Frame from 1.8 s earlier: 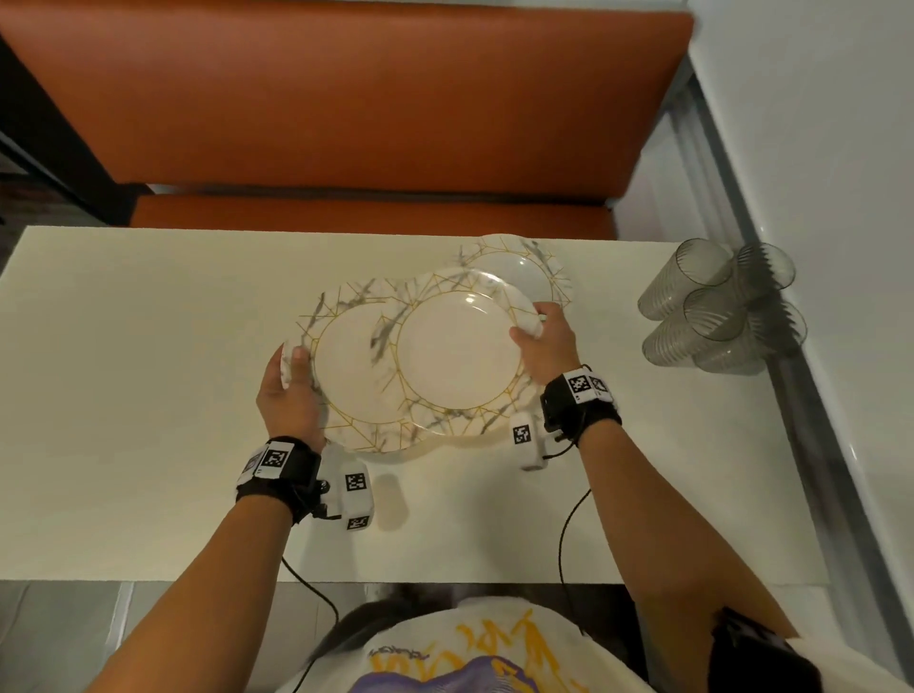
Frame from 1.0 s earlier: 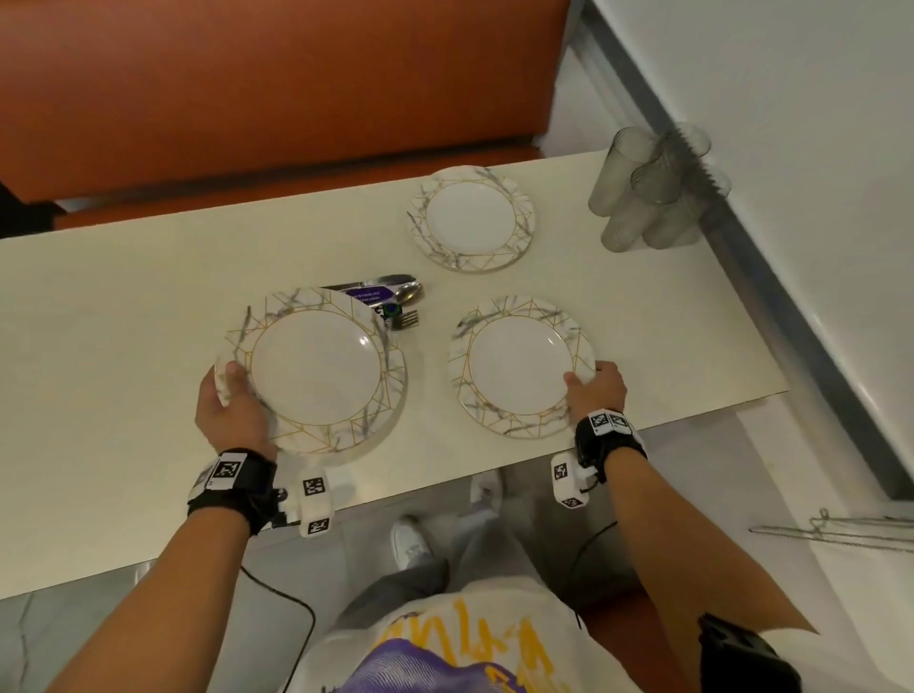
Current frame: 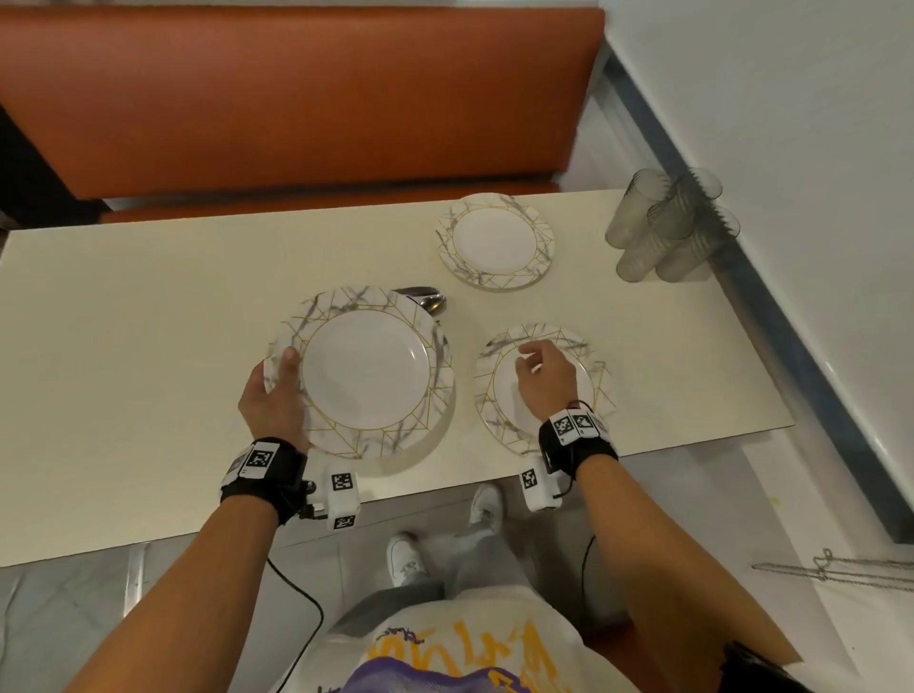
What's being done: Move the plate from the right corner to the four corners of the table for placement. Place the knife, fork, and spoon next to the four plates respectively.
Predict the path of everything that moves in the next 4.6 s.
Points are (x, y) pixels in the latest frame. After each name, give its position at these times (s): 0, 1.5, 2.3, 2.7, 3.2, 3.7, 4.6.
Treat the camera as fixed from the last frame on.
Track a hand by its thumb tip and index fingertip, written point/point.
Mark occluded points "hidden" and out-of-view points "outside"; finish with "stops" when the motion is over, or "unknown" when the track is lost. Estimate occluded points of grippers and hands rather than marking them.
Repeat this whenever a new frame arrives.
white marble-patterned plate with gold lines: (361, 372) (260, 262) stops
white marble-patterned plate with gold lines: hidden (188, 341) (233, 367) (250, 416) (246, 435) stops
silver table knife: (411, 291) (411, 291) (411, 291) (411, 291) (411, 291) (411, 291) (395, 305)
left hand: (290, 349)/(291, 350) (94, 350)/(131, 356) (150, 382)/(147, 378) (175, 423)/(170, 413) (169, 437)/(169, 420) (208, 378)/(219, 369) (369, 296)/(375, 288)
right hand: (526, 360)/(526, 351) (316, 267)/(322, 265) (294, 328)/(296, 313) (315, 389)/(322, 370) (315, 416)/(329, 395) (374, 355)/(369, 349) (417, 294)/(415, 294)

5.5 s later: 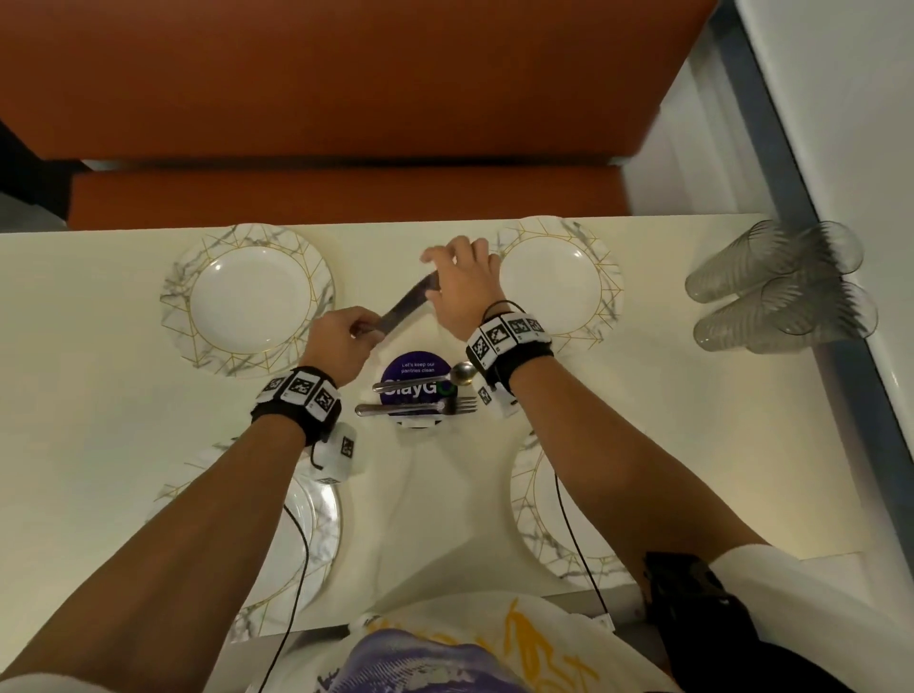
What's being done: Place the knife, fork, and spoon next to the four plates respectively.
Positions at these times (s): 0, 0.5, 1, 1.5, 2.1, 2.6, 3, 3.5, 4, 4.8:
silver table knife: hidden hidden (365, 458) (372, 522) (353, 534) (366, 543) stops
silver table knife: hidden hidden hidden hidden hidden hidden hidden (697, 450) (689, 491) (687, 501)
silver table knife: (404, 307) (357, 351) (305, 439) (272, 481) (268, 481) (310, 478) (456, 458) (583, 433) (588, 448) (594, 453)
left hand: (377, 334)/(378, 325) (359, 387)/(362, 387) (308, 473)/(311, 465) (273, 514)/(276, 501) (264, 511)/(274, 496) (303, 509)/(311, 490) (443, 490)/(451, 477) (573, 468)/(591, 458) (582, 482)/(601, 469) (586, 484)/(601, 471)
right hand: (430, 288)/(427, 263) (369, 355)/(370, 347) (371, 447)/(376, 441) (382, 507)/(391, 495) (361, 524)/(357, 479) (364, 490)/(365, 473) (461, 464)/(459, 465) (690, 442)/(681, 441) (691, 484)/(691, 476) (696, 473)/(682, 441)

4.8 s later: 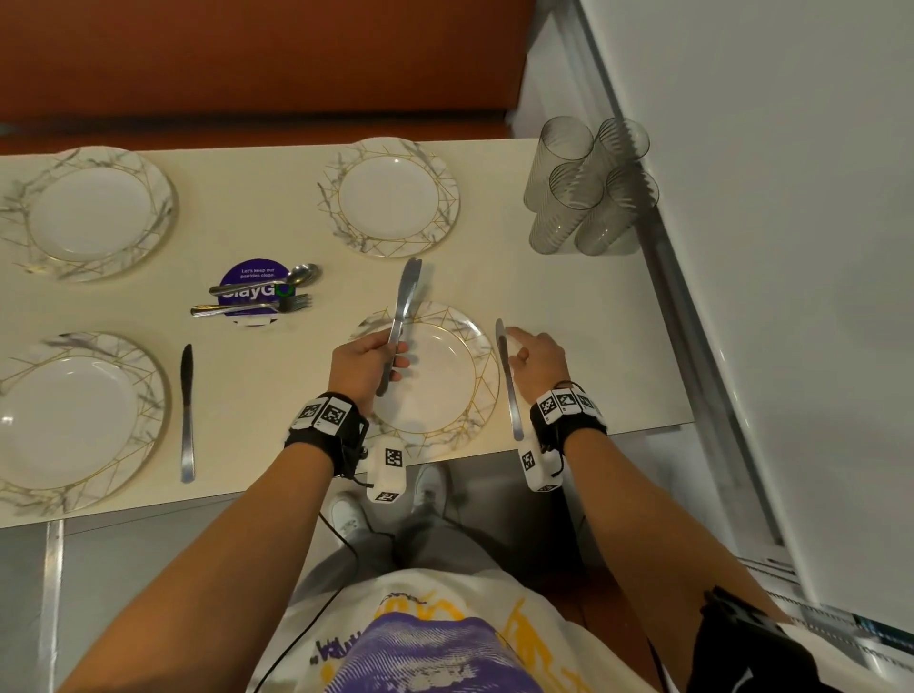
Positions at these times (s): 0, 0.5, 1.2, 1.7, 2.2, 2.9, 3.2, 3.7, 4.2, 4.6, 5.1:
silver table knife: (508, 379) (508, 371) (507, 359) stops
silver table knife: hidden hidden hidden (264, 198) (297, 195) (307, 202) stops
silver table knife: (400, 324) (374, 303) (206, 215) (279, 199) (348, 202) (369, 195) (366, 195) (280, 189) (54, 203) outside outside
left hand: (392, 352)/(404, 338) (353, 344)/(366, 329) (161, 208)/(150, 196) (261, 199)/(257, 174) (294, 194)/(292, 176) (306, 204)/(302, 196) (301, 199)/(301, 195) (256, 197)/(268, 197) (60, 215)/(60, 211) outside outside
right hand: (518, 354)/(508, 328) (401, 244)/(404, 236) (279, 224)/(279, 224) (299, 248)/(292, 248) (367, 243)/(360, 241) (387, 228)/(378, 226) (385, 228)/(378, 228) (295, 226)/(295, 221) (71, 249)/(66, 245) (47, 262)/(35, 254) (99, 264)/(84, 254)

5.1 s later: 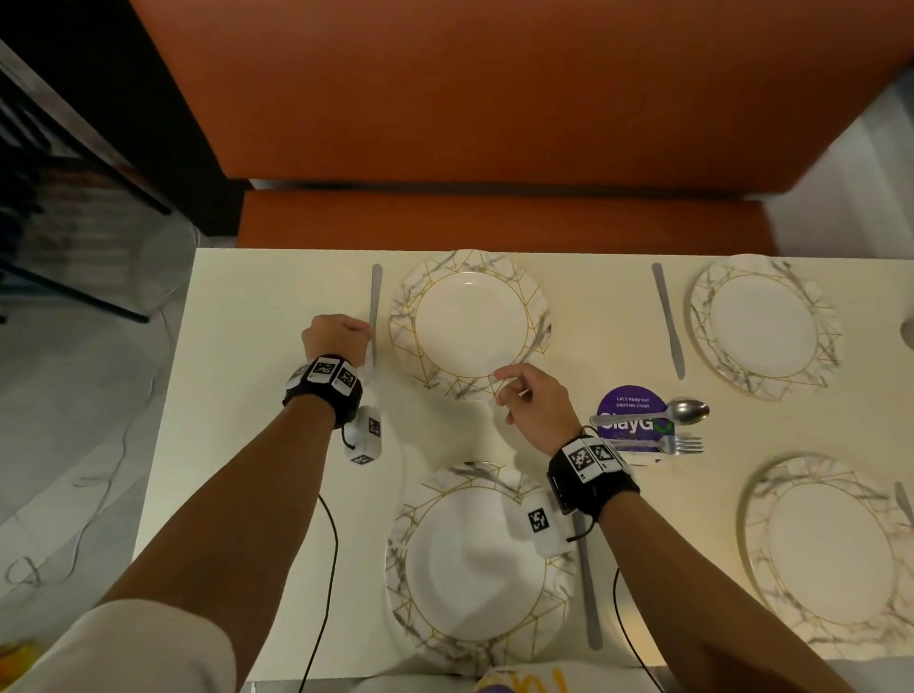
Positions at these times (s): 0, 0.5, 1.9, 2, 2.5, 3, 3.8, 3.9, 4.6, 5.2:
silver spoon: (654, 414) (654, 414) (660, 409) (660, 409) (681, 356) (641, 415) (558, 538) (559, 541) (564, 545) (697, 540)
left hand: (366, 334)/(372, 334) (369, 329)/(374, 332) (663, 409)/(664, 403) (664, 411)/(667, 407) (685, 370)/(694, 374) (652, 410)/(655, 417) (574, 531)/(570, 536) (573, 534)/(570, 541) (579, 539)/(574, 543) (710, 538)/(695, 536)
right hand: (512, 393)/(495, 381) (516, 395)/(498, 379) (696, 407)/(696, 409) (697, 408)/(694, 411) (719, 335)/(712, 334) (658, 389)/(655, 389) (616, 541)/(619, 553) (611, 540)/(618, 549) (612, 543)/(626, 559) (715, 521)/(711, 529)

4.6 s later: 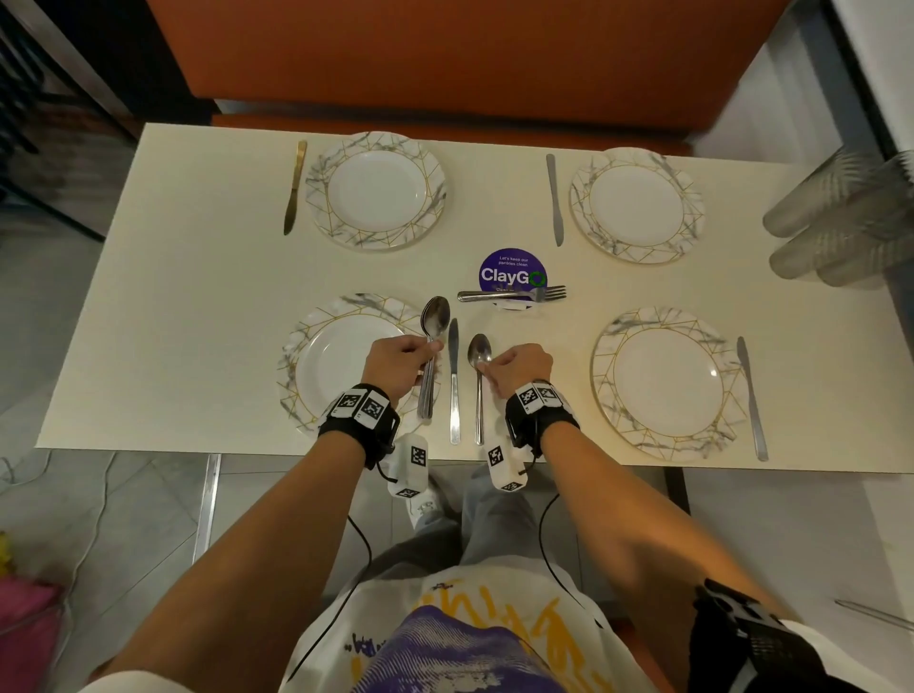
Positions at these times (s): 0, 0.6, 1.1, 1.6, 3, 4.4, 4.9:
silver spoon: hidden hidden (744, 337) (789, 395) hidden (780, 394) (780, 394)
silver spoon: (430, 354) (531, 338) (697, 338) (725, 355) (718, 328) (542, 202) (603, 216)
left hand: (438, 342)/(437, 351) (536, 330)/(529, 335) (708, 332)/(697, 340) (733, 350)/(730, 358) (732, 321)/(721, 328) (538, 213)/(540, 203) (553, 196)/(552, 195)
right hand: (478, 364)/(489, 378) (539, 314)/(538, 324) (742, 317)/(740, 328) (788, 379)/(776, 383) (746, 278)/(741, 271) (553, 230)/(558, 231) (614, 236)/(612, 237)

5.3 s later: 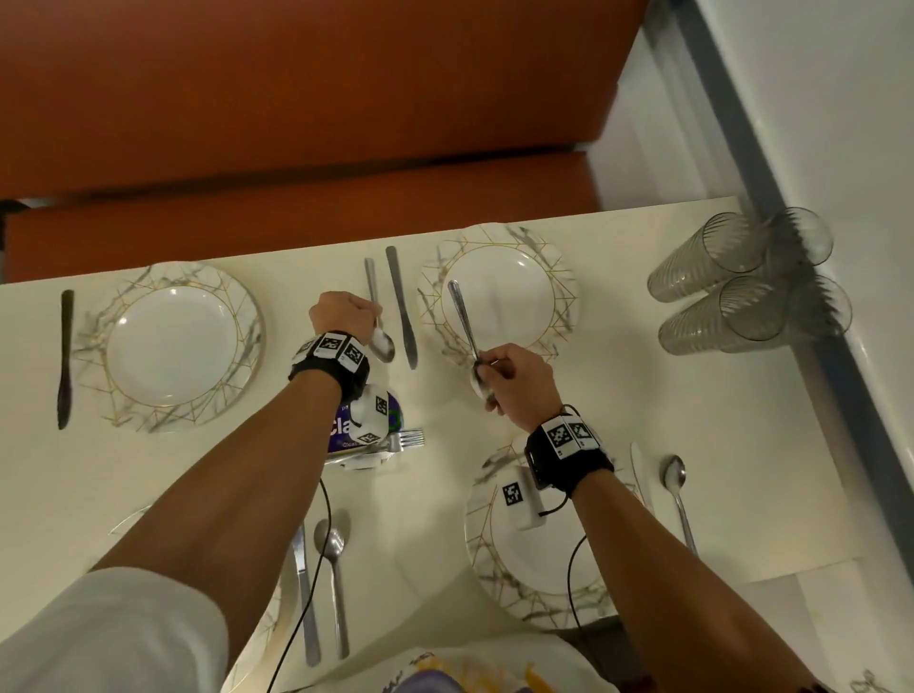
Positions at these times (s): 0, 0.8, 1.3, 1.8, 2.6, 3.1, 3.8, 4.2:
silver spoon: (470, 343) (464, 345) (461, 346) (422, 340) (87, 387) (29, 383) (41, 366) (39, 358)
left hand: (367, 310)/(377, 313) (374, 318)/(369, 291) (370, 317)/(365, 291) (348, 326)/(354, 318) (86, 403)/(85, 394) (13, 395)/(30, 389) (32, 378)/(31, 350) (27, 369)/(29, 342)
right hand: (485, 366)/(483, 365) (480, 368)/(479, 366) (476, 369)/(477, 367) (433, 365)/(435, 360) (138, 450)/(137, 450) (124, 455)/(116, 451) (155, 453)/(145, 451) (186, 461)/(173, 459)

